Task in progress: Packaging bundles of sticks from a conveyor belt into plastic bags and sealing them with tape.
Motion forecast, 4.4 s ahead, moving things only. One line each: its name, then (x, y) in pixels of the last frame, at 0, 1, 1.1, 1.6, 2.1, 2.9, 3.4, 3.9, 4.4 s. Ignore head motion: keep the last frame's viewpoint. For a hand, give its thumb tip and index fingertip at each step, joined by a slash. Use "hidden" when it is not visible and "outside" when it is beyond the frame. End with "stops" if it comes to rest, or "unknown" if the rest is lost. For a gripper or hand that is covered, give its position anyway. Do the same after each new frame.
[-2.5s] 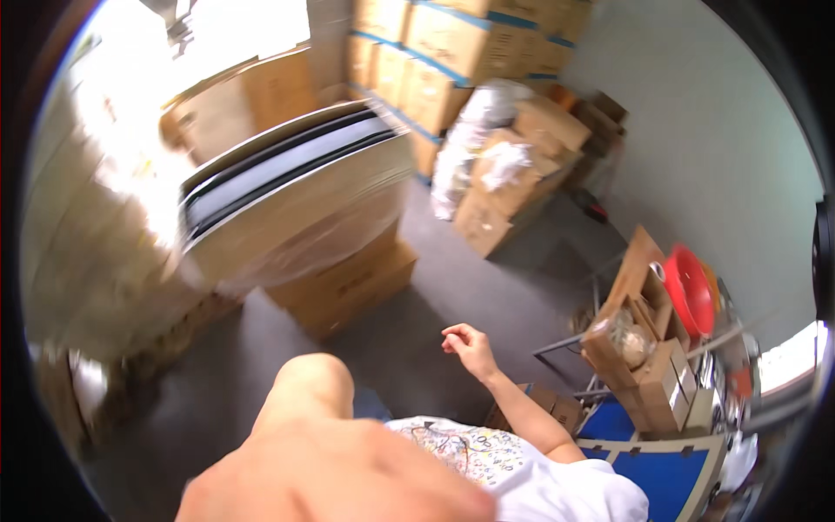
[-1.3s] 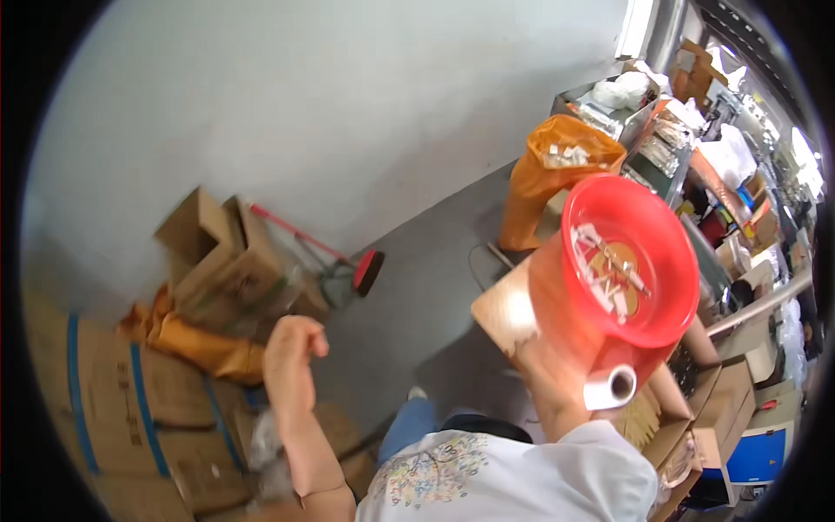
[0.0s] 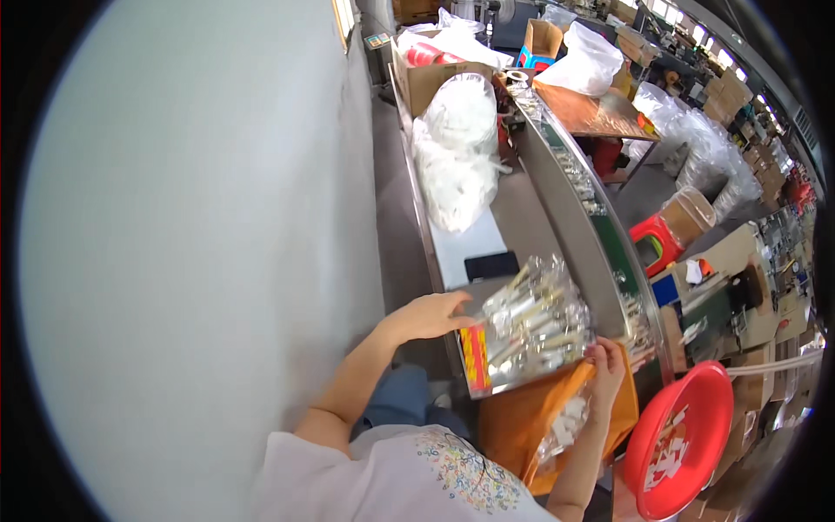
left hand: (470, 317)/(462, 297) (388, 128)/(383, 133) (391, 121)/(386, 125) (384, 102)/(383, 104) (396, 93)/(396, 95) (483, 67)/(480, 70) (595, 69)/(594, 72) (643, 92)/(643, 93) (691, 157)/(691, 163)
right hand: (601, 350)/(599, 344) (517, 105)/(524, 114) (506, 84)/(513, 92) (458, 21)/(466, 23) (454, 16)/(462, 18) (521, 28)/(524, 31) (599, 95)/(599, 98) (615, 117)/(608, 118) (624, 130)/(614, 131)

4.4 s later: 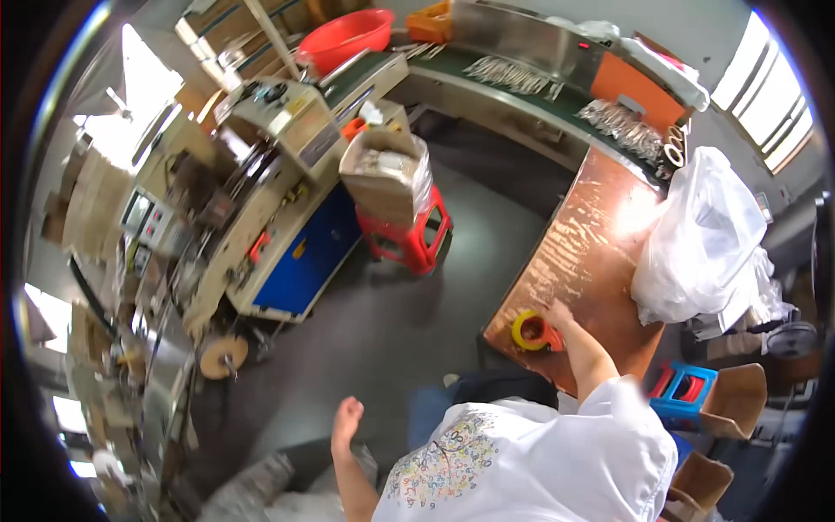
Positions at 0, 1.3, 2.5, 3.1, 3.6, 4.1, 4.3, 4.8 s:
bundle of wrapped sticks: (506, 74) (506, 74) (520, 79) (393, 107) (390, 160) (392, 159) (394, 163) (396, 157)
left hand: (357, 408)/(351, 403) (448, 79)/(442, 75) (523, 78)/(523, 94) (409, 116)/(408, 127) (423, 162)/(423, 166) (428, 190)/(428, 192) (433, 185)/(430, 187) (434, 181)/(431, 183)
right hand: (542, 310)/(553, 303) (566, 111)/(574, 117) (535, 94)/(529, 105) (384, 121)/(386, 136) (403, 172)/(389, 193) (397, 178)/(387, 198) stops

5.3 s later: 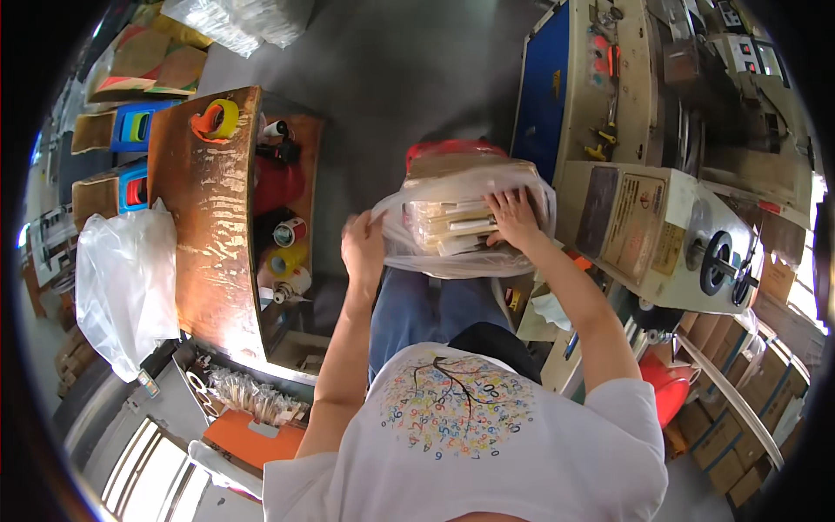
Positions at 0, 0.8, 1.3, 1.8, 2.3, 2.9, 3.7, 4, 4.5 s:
orange tape dispenser with yellow roll: (215, 121) (215, 121) (215, 121) (224, 129) (232, 212) (151, 304) (122, 341) (179, 383) (202, 327)
small clear plastic bag: (463, 222) (315, 291) (182, 327) (195, 317) (204, 305) (207, 294) (208, 287) (219, 290) (218, 272)
left hand: (386, 216)/(377, 204) (343, 320)/(325, 286) (195, 338)/(189, 331) (199, 325)/(198, 322) (200, 313)/(206, 310) (197, 301)/(205, 297) (202, 302)/(206, 294) (198, 300)/(197, 291) (201, 295)/(205, 285)
right hand: (491, 249)/(489, 195) (345, 301)/(337, 293) (151, 219)/(140, 206) (223, 146)/(224, 134) (248, 226)/(234, 213) (150, 323)/(152, 306) (118, 363)/(121, 346) (174, 388)/(178, 378) (208, 343)/(207, 326)

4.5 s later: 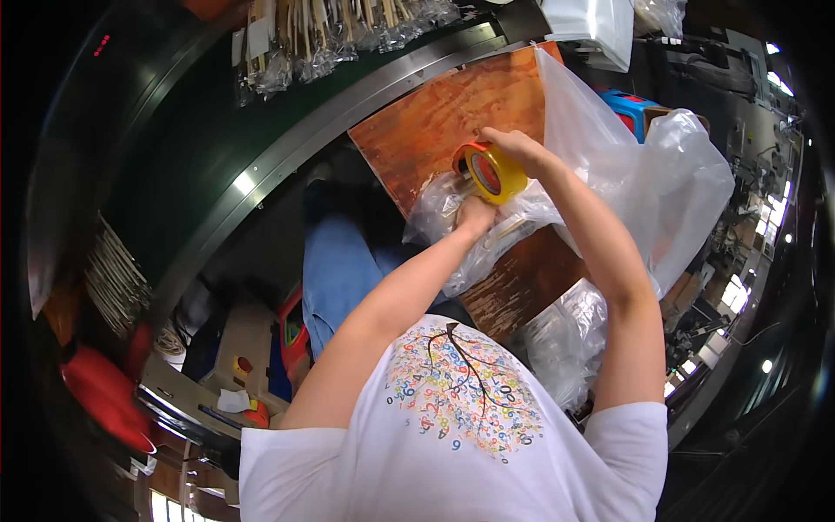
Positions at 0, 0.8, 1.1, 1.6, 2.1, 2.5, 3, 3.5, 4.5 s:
orange tape dispenser with yellow roll: (489, 170) (525, 293) (513, 271) (509, 276) (509, 276) (509, 276) (509, 276) (509, 276) hidden
small clear plastic bag: (476, 224) (480, 206) (486, 211) (451, 213) (500, 337) (622, 172) (592, 129) hidden hidden
large translucent plastic sack: (639, 183) (639, 183) (639, 183) (639, 183) (639, 183) (644, 196) (644, 128) (604, 195) (624, 146)
left hand: (496, 199)/(492, 210) (472, 193)/(458, 195) (488, 178)/(475, 165) (420, 207)/(437, 164) (621, 233)/(650, 163) (695, 126)/(685, 115) (692, 35)/(683, 34) (648, 68)/(650, 21) unknown
right hand: (475, 137)/(481, 153) (507, 291)/(517, 287) (496, 266)/(513, 274) (444, 235)/(469, 224) (472, 342)/(484, 322) (628, 194)/(615, 178) (581, 136)/(584, 148) (664, 199)/(674, 211) unknown

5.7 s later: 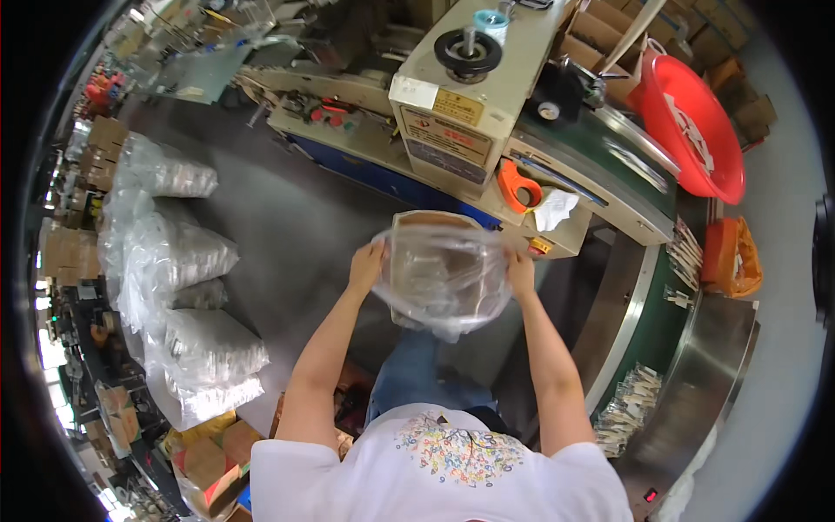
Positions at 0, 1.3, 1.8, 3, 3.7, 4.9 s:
small clear plastic bag: (444, 277) (459, 262) stops
bundle of wrapped sticks: (629, 411) (629, 411) (629, 411) (629, 411) (595, 457) (592, 454)
left hand: (381, 242)/(383, 258) (411, 325)/(403, 326) (557, 483)/(574, 473) (633, 328)/(648, 324) (586, 450)/(587, 426) (594, 436)/(577, 427)
right hand: (509, 249)/(504, 257) (544, 423)/(542, 423) (548, 499)/(532, 506) (558, 498)/(557, 506) (562, 466)/(556, 469) (579, 457)/(570, 451)

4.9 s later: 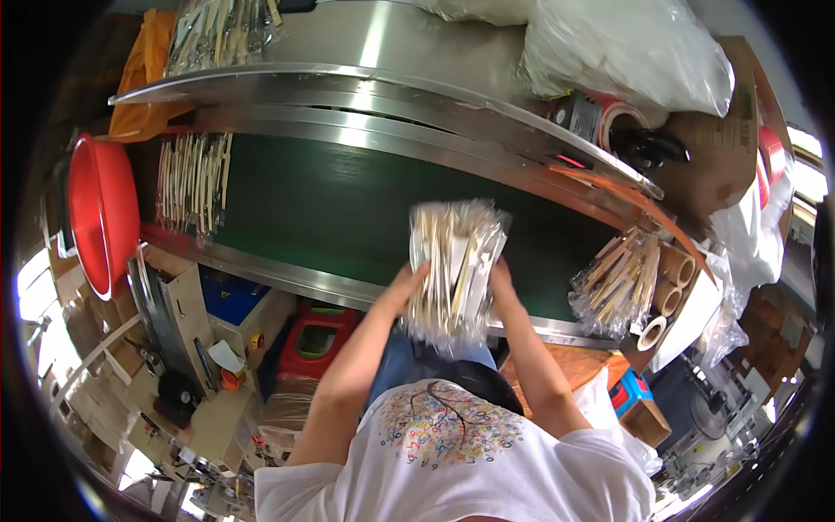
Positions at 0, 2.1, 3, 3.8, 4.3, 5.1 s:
bundle of wrapped sticks: (454, 274) hidden hidden hidden (282, 467) hidden
bundle of wrapped sticks: (616, 282) (616, 282) (579, 274) (501, 243) (288, 410) (308, 428)
left hand: (429, 260)/(430, 258) (270, 398)/(260, 399) (557, 298)/(542, 257) (510, 237)/(493, 208) (317, 421)/(281, 383) (288, 393)/(299, 388)
right hand: (483, 250)/(481, 245) (506, 279)/(511, 275) (584, 279)/(592, 277) (534, 214)/(518, 209) (303, 395)/(299, 343) (315, 425)/(325, 417)

